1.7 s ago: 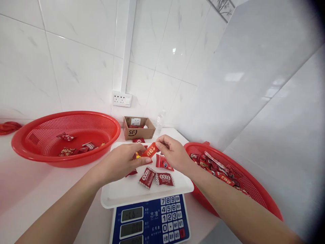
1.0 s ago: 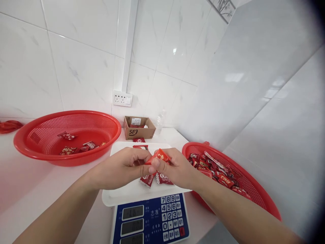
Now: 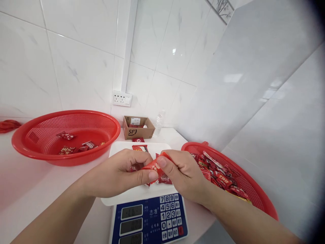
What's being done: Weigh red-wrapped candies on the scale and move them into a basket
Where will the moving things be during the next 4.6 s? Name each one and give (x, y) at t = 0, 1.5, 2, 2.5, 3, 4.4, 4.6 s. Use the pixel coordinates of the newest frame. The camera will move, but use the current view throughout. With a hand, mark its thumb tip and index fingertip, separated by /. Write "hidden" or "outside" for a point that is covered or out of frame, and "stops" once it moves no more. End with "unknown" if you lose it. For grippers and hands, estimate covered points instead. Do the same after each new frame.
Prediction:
small orange-red candy with gold lettering: (157, 165) (159, 164) (160, 165) (163, 166) (155, 161) (155, 159) (150, 163)
left hand: (160, 173)/(155, 182) (153, 168)/(149, 170) (154, 168)/(150, 168) (156, 169)/(156, 161) (157, 161)/(153, 164) (151, 147)/(151, 150) (151, 145)/(151, 149)
right hand: (157, 156)/(166, 178) (153, 169)/(156, 169) (158, 169)/(156, 168) (162, 169)/(158, 169) (161, 169)/(153, 152) (158, 151)/(158, 149) (151, 165)/(153, 149)

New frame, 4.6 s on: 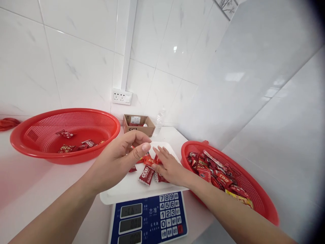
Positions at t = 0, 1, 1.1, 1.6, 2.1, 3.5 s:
left hand: (150, 144)/(151, 148) (162, 173)/(157, 156) (161, 173)/(157, 156) (165, 189)/(171, 156) (173, 150)/(179, 137) (149, 141)/(155, 118)
right hand: (150, 164)/(153, 148) (145, 171)/(142, 154) (144, 171)/(143, 155) (147, 170)/(146, 146) (166, 148)/(154, 142) (154, 142)/(150, 127)

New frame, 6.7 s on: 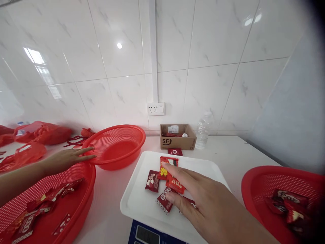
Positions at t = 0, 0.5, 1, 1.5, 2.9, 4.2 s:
small orange-red candy with gold lettering: (175, 184) (175, 184) (175, 184) (183, 181) hidden hidden
red and yellow candy packet: (167, 167) (167, 167) (167, 167) (174, 161) hidden hidden
dark red candy with checkered ends: (166, 199) (166, 199) (166, 199) (175, 190) hidden hidden
left hand: (79, 161)/(95, 156) (105, 161)/(106, 163) (134, 161)/(138, 151) (189, 209)/(185, 172) unknown
right hand: (172, 189)/(161, 164) (170, 188)/(161, 165) (200, 161)/(206, 129) (303, 154)/(261, 123) (324, 157)/(284, 131) outside/(307, 141)

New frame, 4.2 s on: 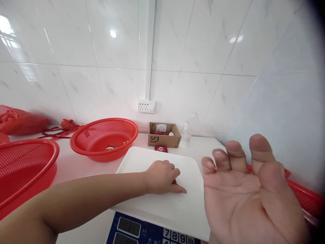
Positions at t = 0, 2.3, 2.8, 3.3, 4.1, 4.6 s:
maroon Sweet Sugar candy packet: hidden hidden hidden (188, 159) (144, 168) (153, 166)
white candy packet with red flower pattern: hidden hidden hidden hidden (143, 164) (156, 158)
left hand: (186, 195)/(171, 181) outside unknown

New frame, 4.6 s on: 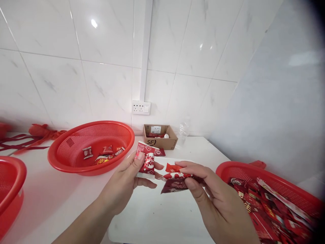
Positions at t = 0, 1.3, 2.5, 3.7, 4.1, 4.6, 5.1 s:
maroon Sweet Sugar candy packet: (174, 186) (183, 180) (161, 183) (159, 172) (166, 180) (156, 181) (152, 169)
white candy packet with red flower pattern: (175, 176) (183, 171) (160, 165) hidden (173, 198) stops
small orange candy with gold lettering: (174, 168) (185, 163) (187, 169) hidden hidden (177, 176) (177, 176)
crimson candy packet with white label: (147, 159) (162, 194) (148, 196) stops
left hand: (146, 153)/(155, 155) (157, 213)/(172, 212) (154, 167)/(158, 168) (148, 167)/(149, 153) (162, 183)/(165, 162) (139, 168)/(160, 174) (152, 172)/(149, 151)
right hand: (186, 178)/(179, 171) (198, 175)/(190, 170) (186, 175)/(180, 167) unknown

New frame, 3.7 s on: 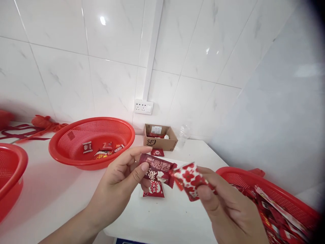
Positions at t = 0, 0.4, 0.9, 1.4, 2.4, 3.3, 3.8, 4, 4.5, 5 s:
maroon Sweet Sugar candy packet: (157, 169) (165, 177) (155, 177) (151, 166) (167, 177) (153, 169) (163, 183) (165, 183) (163, 176) (169, 182)
white candy packet with red flower pattern: hidden (171, 195) (171, 196) (172, 195) (174, 192) (179, 187) (189, 200) (194, 205) (189, 204) (183, 203)
left hand: (147, 164)/(150, 150) (160, 179)/(164, 160) (140, 162)/(159, 170) (151, 168)/(150, 148) (171, 193)/(179, 192) (156, 176)/(150, 148) (165, 190)/(164, 161) (167, 193)/(165, 163) (165, 181)/(176, 184) (165, 182)/(167, 185)

